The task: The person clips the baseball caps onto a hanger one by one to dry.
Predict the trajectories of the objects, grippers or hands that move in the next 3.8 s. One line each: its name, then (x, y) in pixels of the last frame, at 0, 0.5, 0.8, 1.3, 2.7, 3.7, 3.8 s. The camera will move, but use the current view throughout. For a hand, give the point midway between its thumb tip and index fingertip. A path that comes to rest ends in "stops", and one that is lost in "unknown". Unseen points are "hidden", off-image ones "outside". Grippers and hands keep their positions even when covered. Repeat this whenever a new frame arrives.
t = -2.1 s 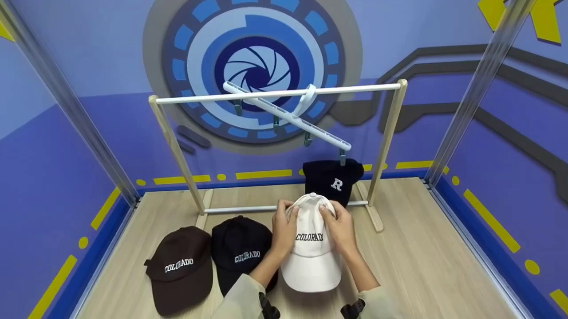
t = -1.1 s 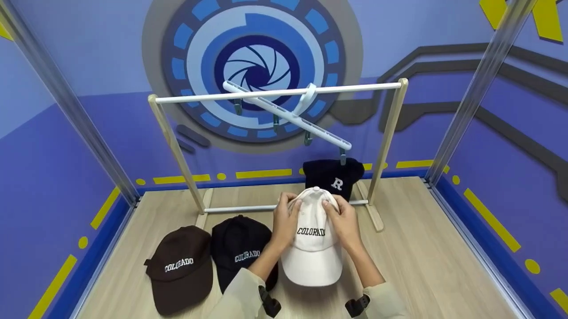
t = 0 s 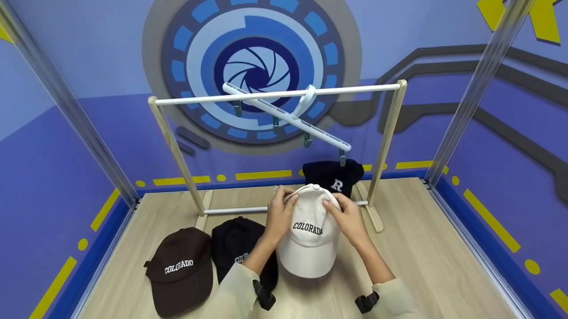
white COLORADO baseball cap: (308, 231) (309, 230) (310, 228) (307, 229) (310, 219) stops
left hand: (300, 196) (302, 195) (303, 194) (299, 195) (304, 185) stops
right hand: (327, 203) (328, 201) (328, 200) (323, 199) (326, 190) stops

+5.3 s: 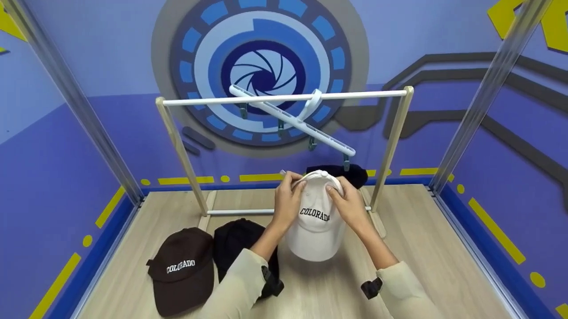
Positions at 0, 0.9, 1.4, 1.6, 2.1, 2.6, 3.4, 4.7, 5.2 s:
white COLORADO baseball cap: (315, 216) (316, 209) (314, 205) (313, 203) (314, 202) (314, 202) (318, 207) (329, 213) (331, 213)
light blue clip hanger: (297, 122) (297, 122) (297, 122) (297, 122) (297, 122) (297, 122) (298, 124) (309, 122) (311, 127)
left hand: (306, 183) (307, 176) (305, 173) (305, 170) (308, 168) (310, 154) (322, 144) (331, 141) (337, 143)
right hand: (329, 188) (329, 180) (327, 177) (328, 175) (330, 175) (331, 174) (332, 179) (346, 186) (348, 187)

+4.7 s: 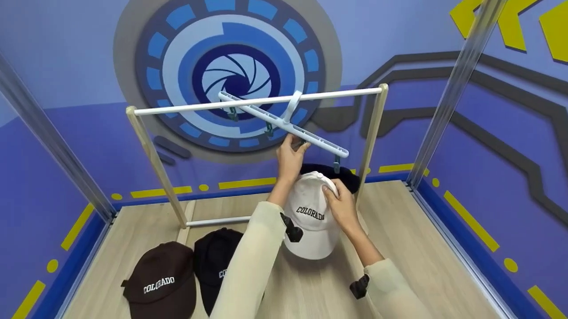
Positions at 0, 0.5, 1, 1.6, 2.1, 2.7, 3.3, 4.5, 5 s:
white COLORADO baseball cap: (311, 216) (313, 216) (317, 213) (317, 211) (317, 212) (309, 209) (309, 207) (312, 210) (308, 204)
light blue clip hanger: (286, 126) (288, 131) (289, 134) (286, 135) (285, 135) (282, 136) stops
left hand: (310, 143) (316, 145) (317, 148) (311, 150) (308, 151) (307, 153) stops
right hand: (327, 188) (328, 189) (333, 186) (336, 184) (334, 180) (328, 175) (317, 171) (318, 175) (319, 165)

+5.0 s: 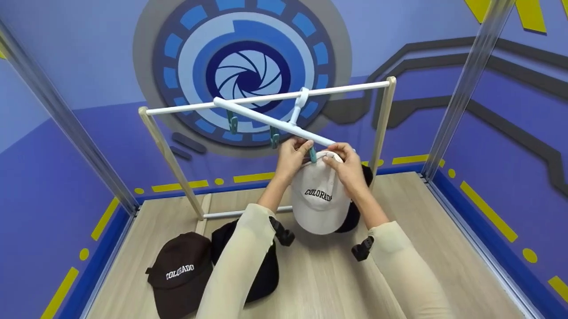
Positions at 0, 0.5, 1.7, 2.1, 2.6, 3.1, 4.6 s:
white COLORADO baseball cap: (319, 195) (316, 194) (308, 184) (312, 179) (309, 173) stops
left hand: (315, 147) (313, 148) (309, 149) (308, 155) (304, 167) (291, 193) (253, 229)
right hand: (330, 157) (324, 156) (335, 167) (335, 178) (331, 187) (327, 196) (288, 233)

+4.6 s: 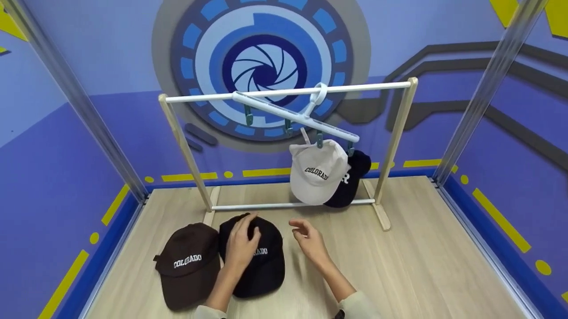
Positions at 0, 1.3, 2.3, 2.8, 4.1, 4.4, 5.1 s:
black COLORADO baseball cap: (255, 254) (248, 253) (247, 254) (246, 255) (248, 263) stops
left hand: (261, 224) (246, 232) (239, 222) (243, 225) (240, 226) (240, 224) (247, 225)
right hand: (296, 230) (269, 228) (265, 226) (264, 227) (261, 228) (262, 228) (267, 230)

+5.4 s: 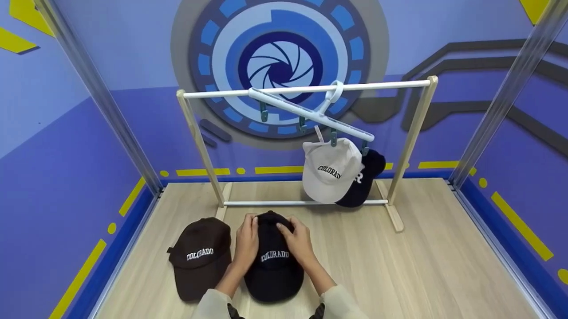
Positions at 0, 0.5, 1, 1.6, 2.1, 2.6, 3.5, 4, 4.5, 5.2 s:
black COLORADO baseball cap: (273, 256) (281, 255) (290, 254) (294, 252) (300, 251) (304, 251) (309, 248) (311, 246) (312, 244) (312, 238)
left hand: (262, 222) (270, 220) (277, 217) (281, 217) (286, 216) (288, 216) (294, 213) (297, 211) (298, 209) (297, 203)
right hand: (281, 226) (291, 225) (300, 223) (304, 221) (309, 219) (312, 218) (318, 215) (321, 214) (322, 212) (321, 206)

